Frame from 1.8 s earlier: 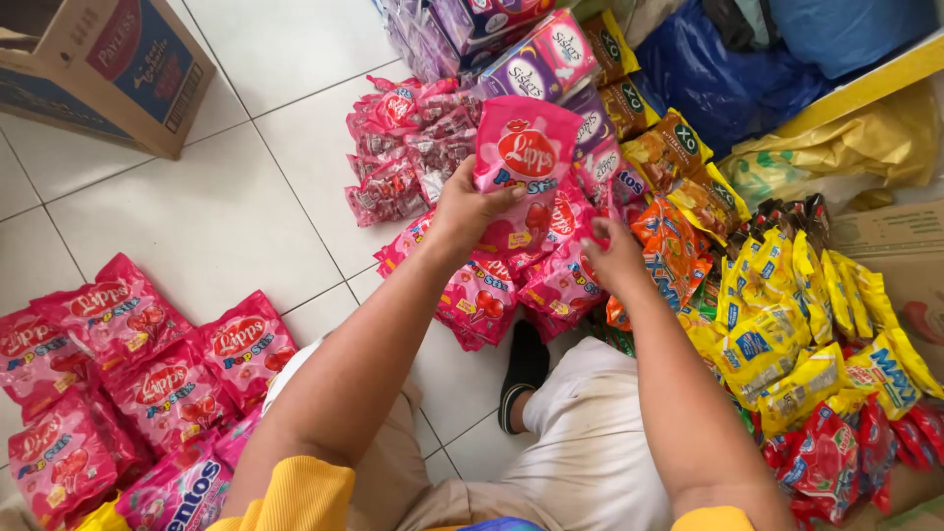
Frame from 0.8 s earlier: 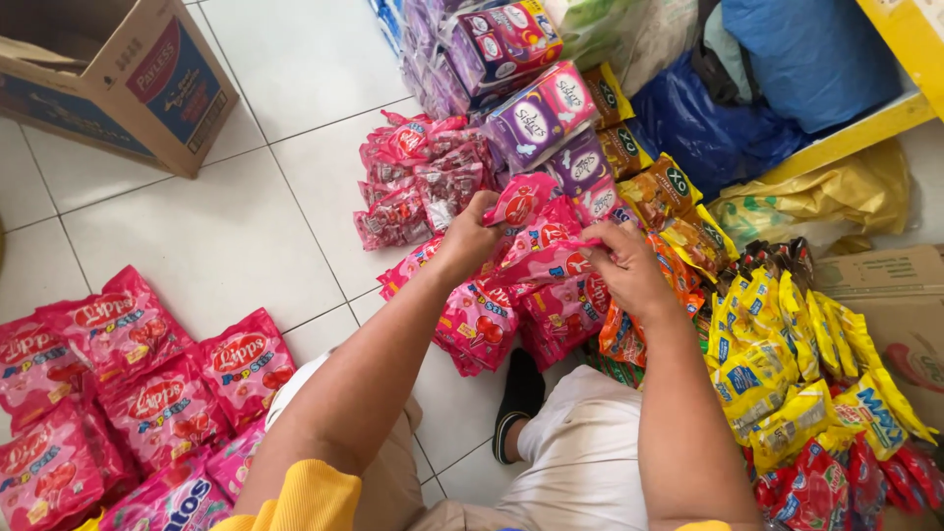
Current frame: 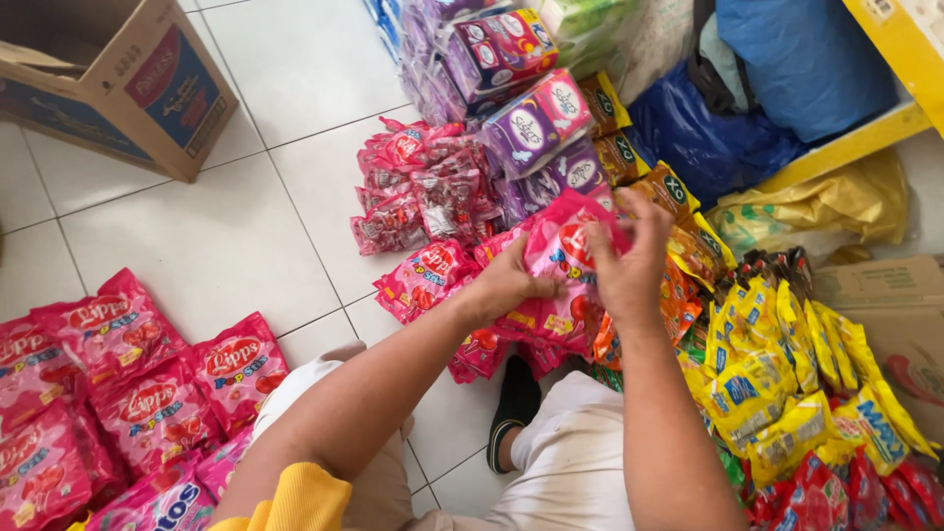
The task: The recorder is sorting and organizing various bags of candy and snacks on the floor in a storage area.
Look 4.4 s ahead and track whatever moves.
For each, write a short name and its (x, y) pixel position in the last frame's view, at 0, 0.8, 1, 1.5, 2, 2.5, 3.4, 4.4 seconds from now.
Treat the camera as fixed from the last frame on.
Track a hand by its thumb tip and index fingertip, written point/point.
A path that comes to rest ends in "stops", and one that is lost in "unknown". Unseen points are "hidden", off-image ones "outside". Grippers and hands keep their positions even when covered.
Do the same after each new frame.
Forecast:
pink Lipps candy bag: (563, 268) (545, 237) (515, 223) (257, 304) (180, 318) (183, 308) (192, 308) (192, 308)
pink Lipps candy bag: hidden hidden hidden hidden hidden (538, 266) (538, 266) (518, 261)
left hand: (560, 287)/(552, 241) (533, 246)/(524, 223) (499, 240)/(493, 213) (255, 332)/(249, 302) (184, 347)/(161, 333) (172, 346)/(151, 320) (230, 307)/(222, 296) (451, 309)/(434, 294)
right hand: (578, 230)/(607, 194) (559, 273)/(567, 230) (534, 266)/(543, 226) (311, 353)/(304, 285) (224, 345)/(220, 307) (274, 354)/(269, 334) (399, 346)/(398, 332) (508, 296)/(515, 275)

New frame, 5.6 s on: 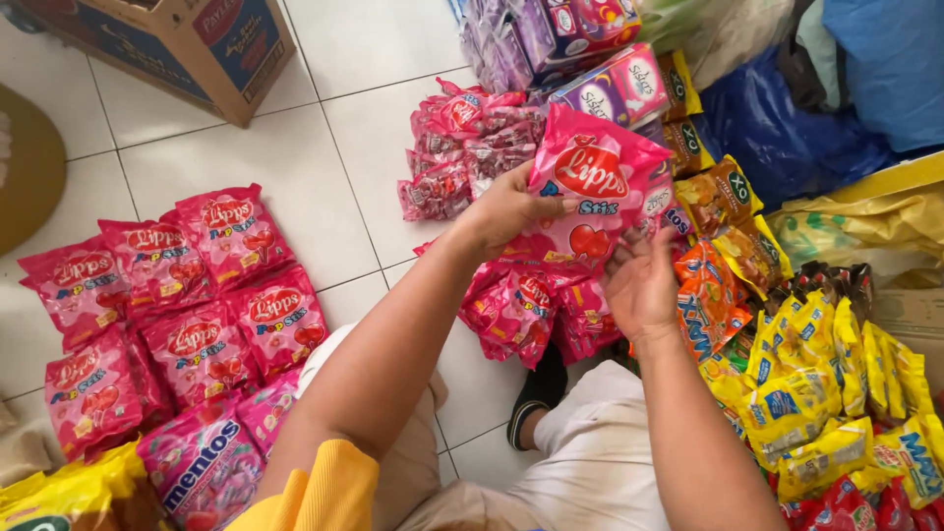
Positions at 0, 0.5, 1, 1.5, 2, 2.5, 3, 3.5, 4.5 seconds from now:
pink Lipps candy bag: (593, 184) (617, 204) (578, 146) hidden hidden hidden hidden hidden hidden
pink Lipps candy bag: (516, 307) (509, 335) (519, 289) (627, 246) (613, 262) (604, 239) (611, 236) (594, 214) (187, 336)
left hand: (575, 204)/(581, 174) (597, 219)/(600, 177) (564, 179)/(555, 135) (594, 211)/(602, 201) (611, 239)/(601, 223) (600, 251)/(589, 211) (602, 227)/(561, 209) (587, 192)/(561, 164) (168, 352)/(154, 344)
right hand: (672, 230)/(621, 224) (503, 263)/(505, 265) (542, 277)/(553, 265) (687, 245)/(715, 227) (660, 240)/(655, 225) (654, 222)/(657, 211) (660, 228)/(649, 211) (592, 263)/(611, 217) (231, 346)/(211, 284)

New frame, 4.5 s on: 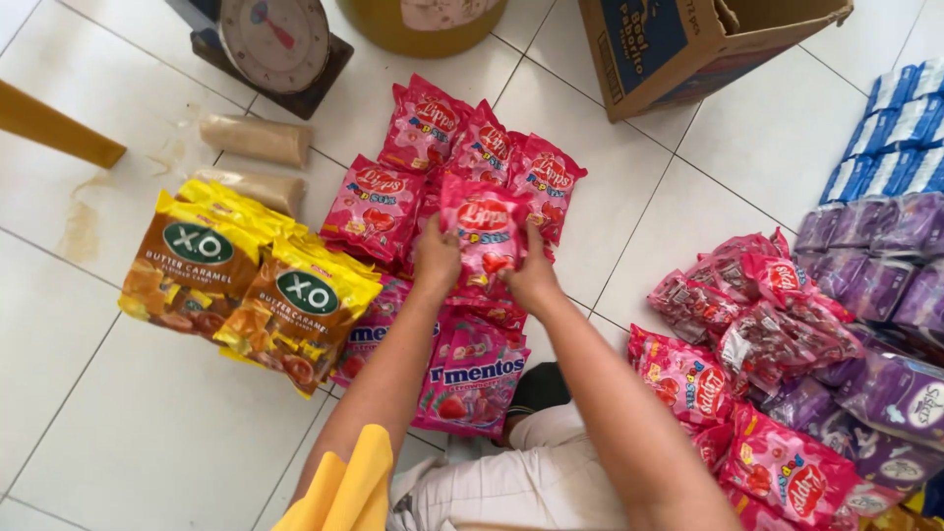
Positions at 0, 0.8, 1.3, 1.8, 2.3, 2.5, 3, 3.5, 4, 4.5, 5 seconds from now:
pink Lipps candy bag: (484, 236) (446, 241) (432, 212) stops
pink Lipps candy bag: (789, 472) (789, 472) (789, 472) (789, 472) (776, 435) (774, 433) (821, 447) outside outside outside outside
left hand: (453, 230)/(445, 211) (432, 247)/(419, 223) (680, 307)/(675, 289) (898, 468)/(882, 450) (746, 459)/(760, 439) (727, 465)/(748, 456) (782, 442)/(793, 415) (910, 460)/(906, 452) (941, 469)/(911, 408) outside/(937, 471) outside
right hand: (500, 272)/(532, 219) (485, 291)/(483, 261) (676, 323)/(680, 301) (873, 498)/(868, 497) (780, 473)/(804, 482) (770, 463)/(793, 475) (821, 469)/(850, 471) outside outside outside outside

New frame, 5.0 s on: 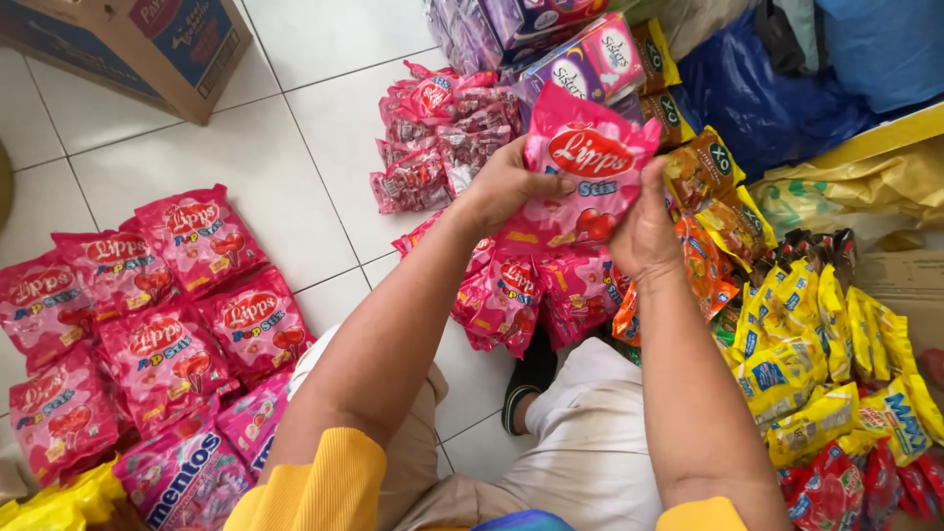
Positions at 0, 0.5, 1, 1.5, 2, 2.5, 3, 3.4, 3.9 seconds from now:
pink Lipps candy bag: (583, 174) (594, 201) (606, 190) (572, 143) hidden hidden hidden hidden hidden
pink Lipps candy bag: (501, 299) (506, 312) (510, 302) (665, 243) (602, 205) (574, 192) (412, 241) (199, 297) (136, 357)
left hand: (570, 182)/(571, 146) (572, 205)/(577, 174) (589, 197)/(593, 157) (558, 157)/(559, 127) (559, 187)/(569, 162) (543, 145)/(546, 147) (404, 258)/(375, 187) (212, 308)/(193, 282) (150, 369)/(125, 347)
right hand: (663, 160)/(595, 141) (514, 304)/(532, 312) (510, 308)/(517, 296) (644, 253)/(659, 225) (606, 222)/(636, 180) (600, 197)/(636, 159) (443, 241)/(504, 185) (233, 280)/(251, 252) (169, 361)/(183, 340)

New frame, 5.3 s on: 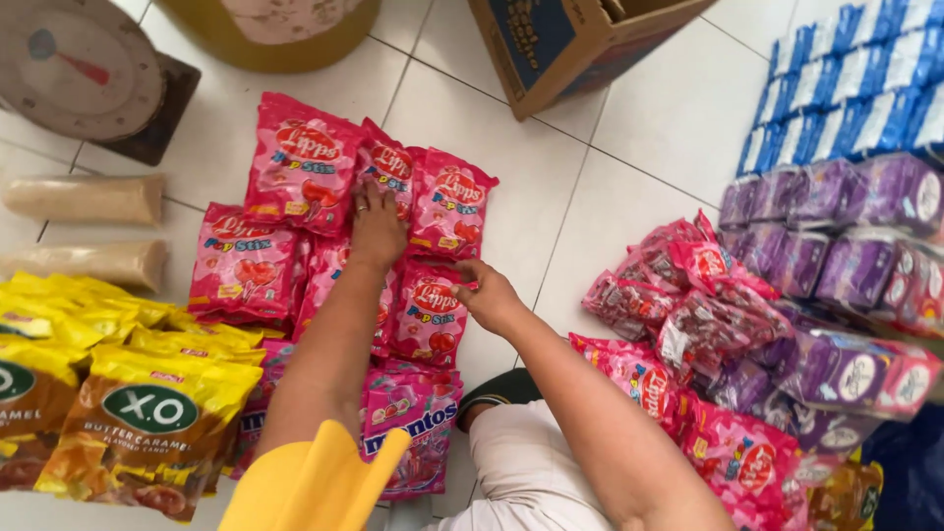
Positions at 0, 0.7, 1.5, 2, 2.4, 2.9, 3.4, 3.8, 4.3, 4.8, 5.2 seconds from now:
pink Lipps candy bag: hidden hidden (934, 522) (934, 522) (934, 522) (934, 522) (934, 522) (934, 522) outside outside outside
left hand: (404, 226)/(384, 189) (555, 296)/(555, 277) outside outside/(810, 519) outside/(827, 529) outside outside/(824, 524) outside outside outside outside
right hand: (453, 288)/(460, 264) (558, 307)/(564, 285) outside/(811, 530) (772, 525)/outside outside outside outside outside outside outside outside

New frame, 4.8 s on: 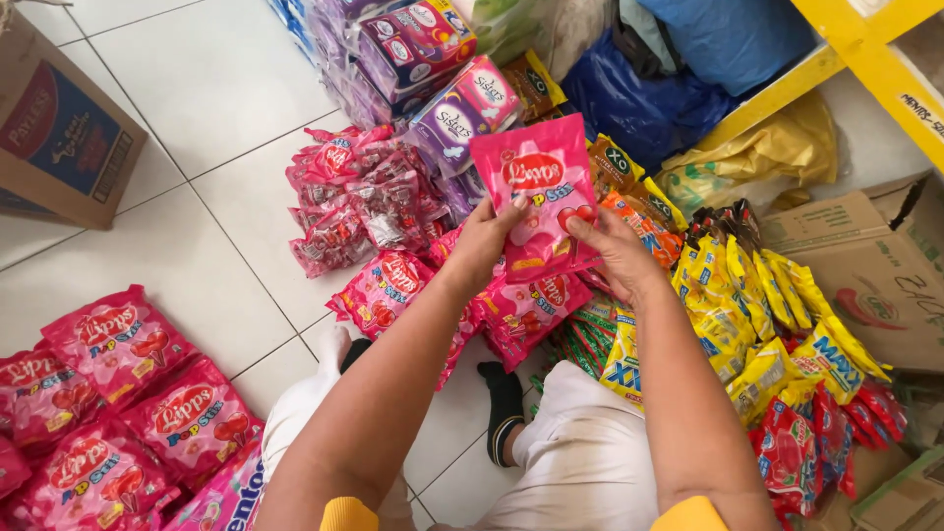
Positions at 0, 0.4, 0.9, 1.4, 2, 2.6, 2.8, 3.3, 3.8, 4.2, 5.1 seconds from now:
pink Lipps candy bag: (538, 196) (528, 197) (539, 194) (529, 190) (522, 181) hidden hidden hidden hidden hidden hidden
pink Lipps candy bag: hidden hidden hidden hidden (522, 256) (543, 243) (545, 227) (528, 210) (487, 195) (299, 259) (126, 418)
left hand: (520, 202)/(524, 197) (532, 235)/(525, 212) (533, 224)/(529, 215) (516, 219)/(513, 207) (501, 214)/(482, 206) (548, 238)/(556, 246) (548, 241)/(538, 233) (502, 216)/(496, 213) (457, 195)/(460, 208) (219, 308)/(240, 299) (86, 460)/(71, 457)
right hand: (572, 220)/(566, 206) (556, 231)/(549, 212) (565, 229)/(553, 216) (563, 274)/(571, 244) (571, 268)/(574, 262) (578, 195)/(587, 187) (584, 198)/(614, 171) (540, 240)/(533, 227) (492, 254)/(476, 216) (285, 351)/(275, 303) (132, 474)/(119, 412)

